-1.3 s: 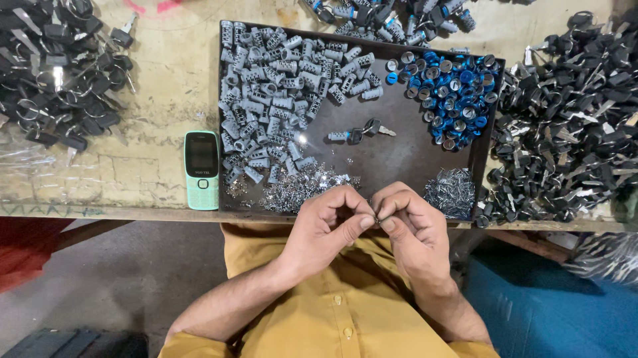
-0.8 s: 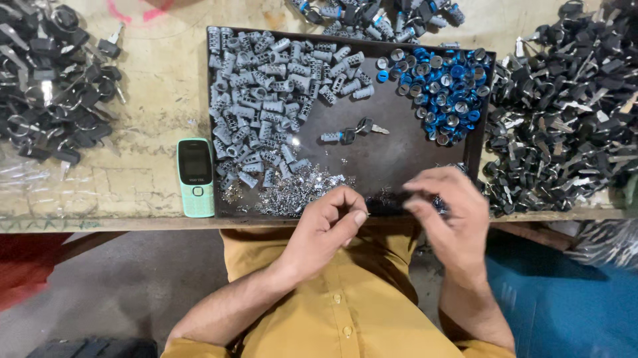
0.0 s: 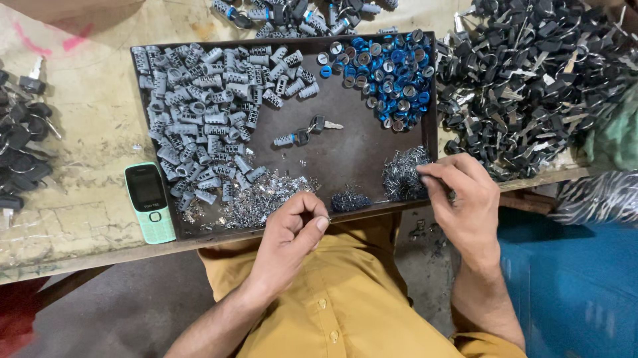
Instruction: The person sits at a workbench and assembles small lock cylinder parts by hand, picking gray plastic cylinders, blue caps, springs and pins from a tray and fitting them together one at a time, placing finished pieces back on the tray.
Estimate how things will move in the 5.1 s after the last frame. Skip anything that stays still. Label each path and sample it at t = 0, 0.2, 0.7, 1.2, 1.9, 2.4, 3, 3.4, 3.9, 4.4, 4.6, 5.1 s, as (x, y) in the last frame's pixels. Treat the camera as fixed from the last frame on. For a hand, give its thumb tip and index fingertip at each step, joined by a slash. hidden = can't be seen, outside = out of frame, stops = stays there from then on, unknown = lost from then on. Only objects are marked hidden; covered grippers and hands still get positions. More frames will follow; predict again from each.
gray plastic lock cylinder: hidden hidden hidden hidden hidden hidden (259, 124) (304, 188) (320, 210) (322, 219) (321, 225) (321, 218)
small metal lock piece: (328, 219) (328, 220) (330, 221) (331, 216) (331, 216) (307, 205) (278, 206) (302, 219) (304, 217) (312, 221) (315, 226) hidden
left hand: (326, 220)/(322, 224) (327, 222)/(323, 224) (328, 223)/(324, 226) (322, 212)/(325, 216) (325, 213)/(321, 215) (305, 207)/(303, 212) (274, 206)/(271, 211) (295, 220)/(294, 222) (297, 219)/(296, 221) (307, 223)/(302, 225) (313, 231)/(300, 231) (314, 223)/(307, 222)
right hand: (426, 179)/(421, 165) (421, 180)/(419, 171) (439, 158)/(443, 169) (331, 216)/(344, 212) (337, 221)/(342, 218) (329, 166)/(338, 152) (272, 131)/(254, 115) (317, 200)/(304, 180) (325, 211)/(320, 198) (320, 220)/(325, 207) (323, 219)/(325, 212) (330, 211)/(330, 210)

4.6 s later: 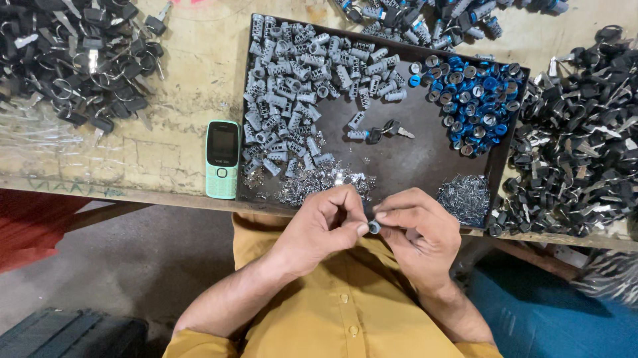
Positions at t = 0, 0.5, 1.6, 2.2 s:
gray plastic lock cylinder: (374, 227) (374, 220) (357, 204) (363, 202)
blue cap: hidden hidden (450, 124) (374, 194)
left hand: (364, 230)/(352, 227) (366, 223)/(359, 220) (352, 209)/(350, 201) (362, 216)/(358, 207)
right hand: (376, 222)/(383, 216) (383, 216)/(388, 215) (441, 123)/(445, 114) (383, 207)/(385, 195)

